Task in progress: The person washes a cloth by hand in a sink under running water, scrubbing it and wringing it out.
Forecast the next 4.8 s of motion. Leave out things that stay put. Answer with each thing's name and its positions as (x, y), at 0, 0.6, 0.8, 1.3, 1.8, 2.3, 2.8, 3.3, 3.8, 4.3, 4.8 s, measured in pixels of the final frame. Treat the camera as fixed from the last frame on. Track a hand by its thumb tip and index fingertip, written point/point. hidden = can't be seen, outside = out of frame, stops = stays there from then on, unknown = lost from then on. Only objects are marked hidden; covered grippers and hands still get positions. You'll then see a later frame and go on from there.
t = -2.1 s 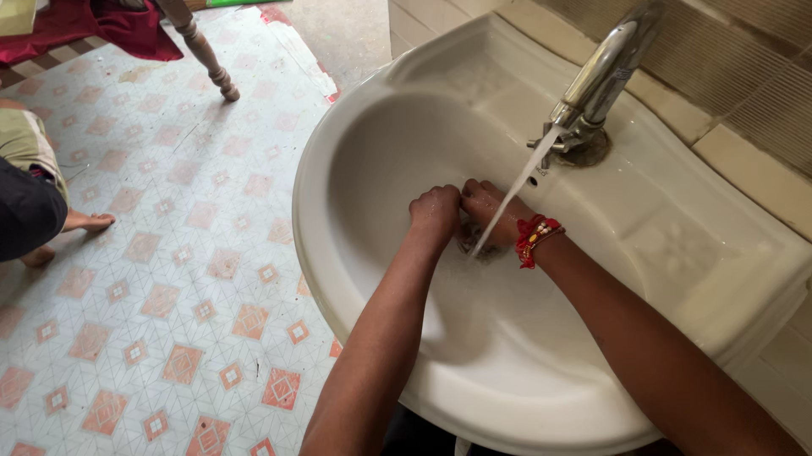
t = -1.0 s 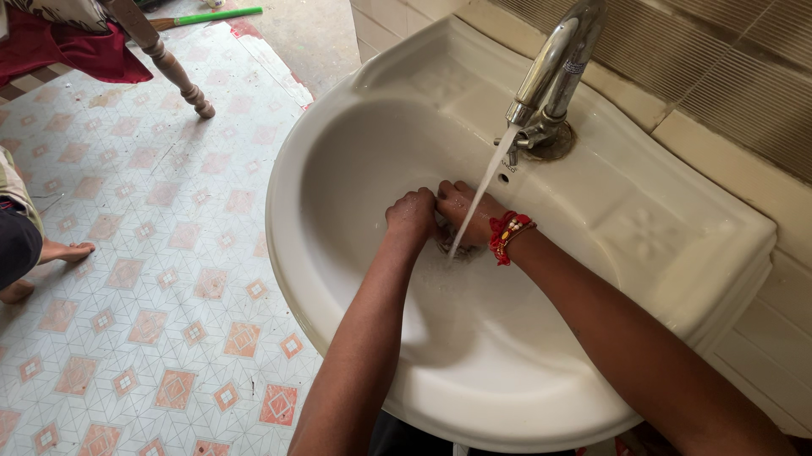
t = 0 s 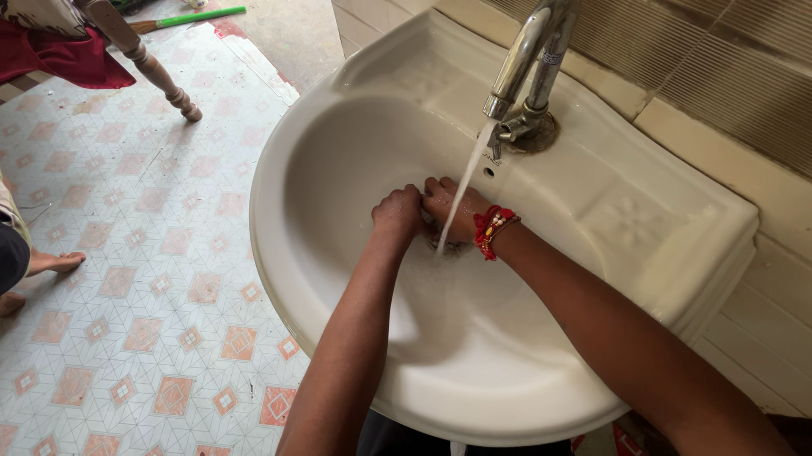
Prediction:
small grey-green cloth: (438, 237) (439, 241) (435, 241) (438, 242) (436, 243) (451, 230) (467, 251) (456, 233) (462, 236) stops
left hand: (432, 237)/(413, 203) (434, 237)/(413, 202) (431, 237)/(411, 203) (431, 239)/(410, 203) (426, 237)/(409, 203) (434, 218)/(425, 209) (460, 259)/(446, 243) (451, 249)/(439, 233) (462, 242)/(437, 230) (452, 236)/(438, 224) (460, 223)/(454, 216)
right hand: (431, 232)/(431, 209) (433, 235)/(432, 207) (431, 235)/(430, 212) (432, 235)/(427, 206) (431, 231)/(429, 211) (461, 325)/(453, 286) (479, 377)/(453, 352) (524, 373)/(501, 376) (526, 349)/(508, 355) (540, 339)/(529, 348) (536, 327)/(530, 338)

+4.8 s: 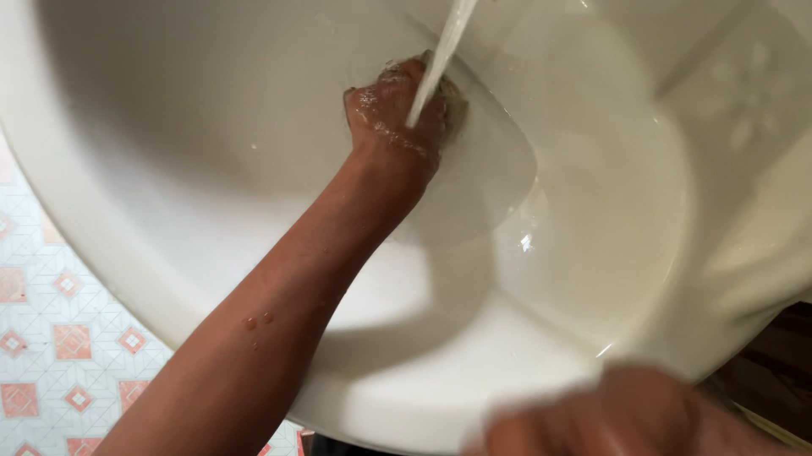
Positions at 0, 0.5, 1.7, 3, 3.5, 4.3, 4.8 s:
small grey-green cloth: (447, 101) (446, 143) (432, 82) (419, 119) (417, 117) (409, 129) (413, 134)
left hand: (442, 89)/(433, 75) (450, 142)/(433, 99) (427, 140)/(426, 108) (393, 103)/(408, 65) (382, 108)/(398, 66) (378, 108)/(370, 68) (396, 119)/(372, 84)
right hand: (572, 412)/(553, 410) (445, 188)/(430, 102) (461, 110)/(464, 104) (417, 77)/(431, 58) (416, 55)/(414, 37) (413, 126)/(422, 111) (418, 110)/(421, 112)

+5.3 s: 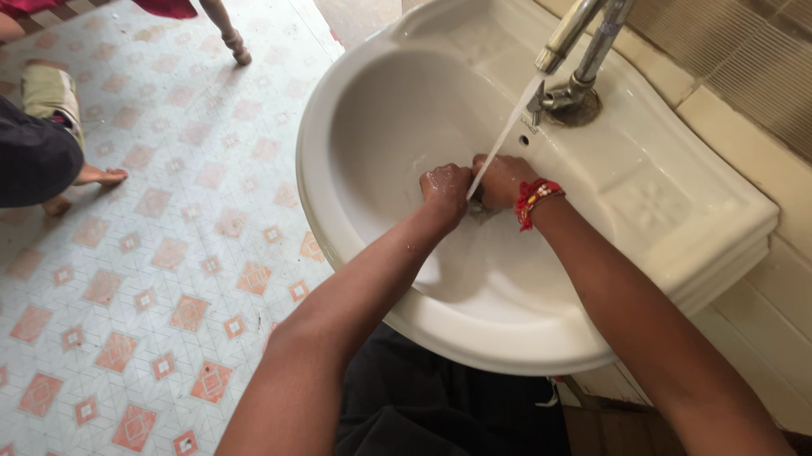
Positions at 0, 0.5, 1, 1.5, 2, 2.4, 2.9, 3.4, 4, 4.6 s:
left hand: (461, 196)/(463, 190) (463, 197)/(464, 192) (467, 190)/(461, 186) (462, 203)/(470, 194) (471, 189)/(464, 190) (476, 188)/(464, 187) (465, 206)/(466, 203) (466, 201)/(464, 191) (468, 204)/(460, 189) (442, 183)/(442, 157)
right hand: (482, 201)/(480, 183) (477, 197)/(477, 185) (477, 196)/(480, 185) (480, 192)/(482, 180) (489, 191)/(473, 186) (478, 191)/(484, 185) (472, 191)/(487, 186) (468, 191)/(479, 177) (471, 196)/(479, 178) (462, 184)/(468, 166)

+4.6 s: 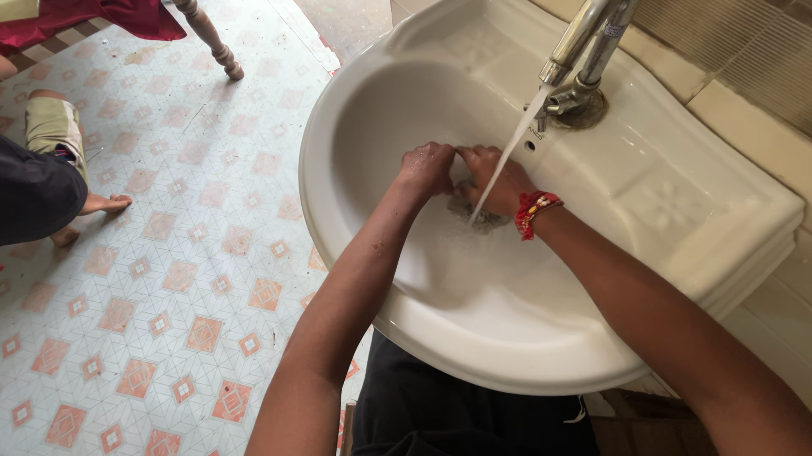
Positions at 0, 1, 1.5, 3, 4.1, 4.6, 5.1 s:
small grey-green cloth: (471, 205) (452, 191) (478, 199) stops
left hand: (447, 192)/(445, 165) (427, 169)/(427, 157) (425, 168)/(431, 159) (432, 176)/(440, 167) (441, 165)/(448, 161) (445, 166)/(454, 164) (450, 168)/(458, 163)
right hand: (467, 192)/(473, 173) (431, 210)/(426, 186) (460, 145)/(446, 143) (447, 299)/(438, 287) (453, 288)/(390, 259) (442, 273)/(393, 251) (438, 273)/(392, 242)

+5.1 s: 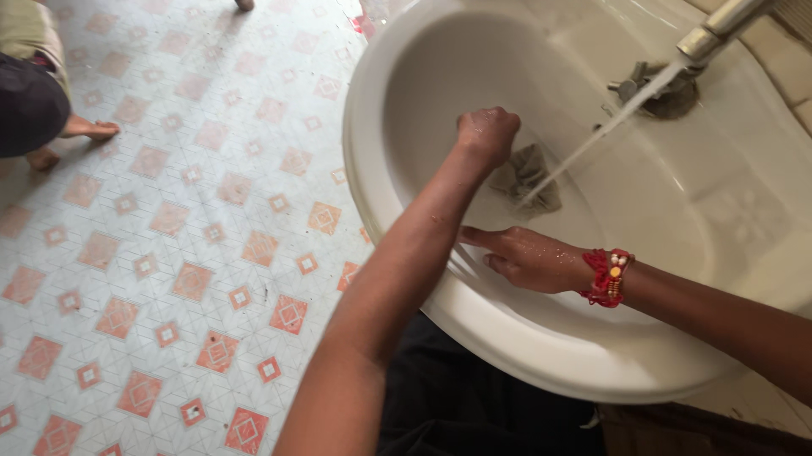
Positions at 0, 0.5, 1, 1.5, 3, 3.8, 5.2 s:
left hand: (497, 143)/(506, 137) (487, 137)/(497, 132) (484, 146)/(493, 143) (479, 148)/(486, 145) (483, 164)/(485, 150) stops
right hand: (492, 265)/(443, 224) (495, 273)/(445, 231) (494, 260)/(447, 243) (494, 258)/(457, 252) (497, 272)/(487, 261) (491, 278)/(471, 262) (495, 282)/(459, 262)

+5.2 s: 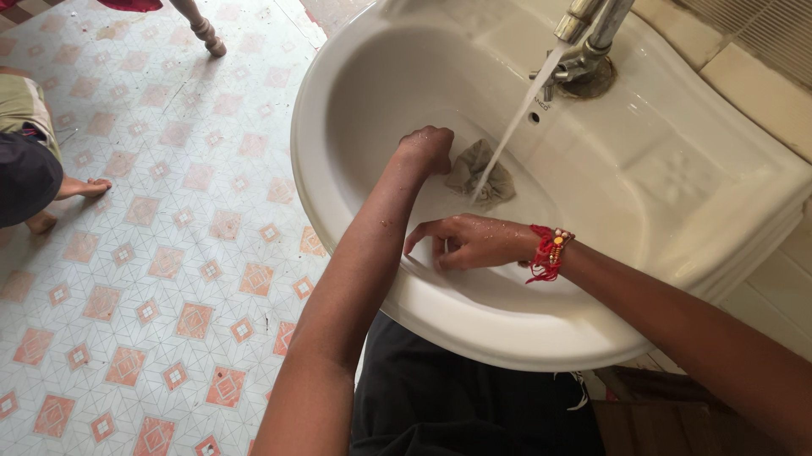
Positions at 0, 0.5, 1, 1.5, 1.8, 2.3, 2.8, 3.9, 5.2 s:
left hand: (436, 166)/(440, 150) (439, 168)/(443, 151) (468, 154)/(475, 148) (477, 189)/(479, 181) (480, 190)/(480, 181) (477, 172)/(478, 172) (471, 158)/(474, 147) (470, 184)/(475, 158) (458, 185)/(465, 182)
right hand: (446, 266)/(412, 253) (449, 250)/(441, 247) (478, 211)/(474, 200) (504, 228)/(481, 205) (488, 237)/(477, 205) (484, 218)/(494, 205) (508, 198)/(466, 177) (496, 177)/(494, 158) (494, 177)/(484, 177)

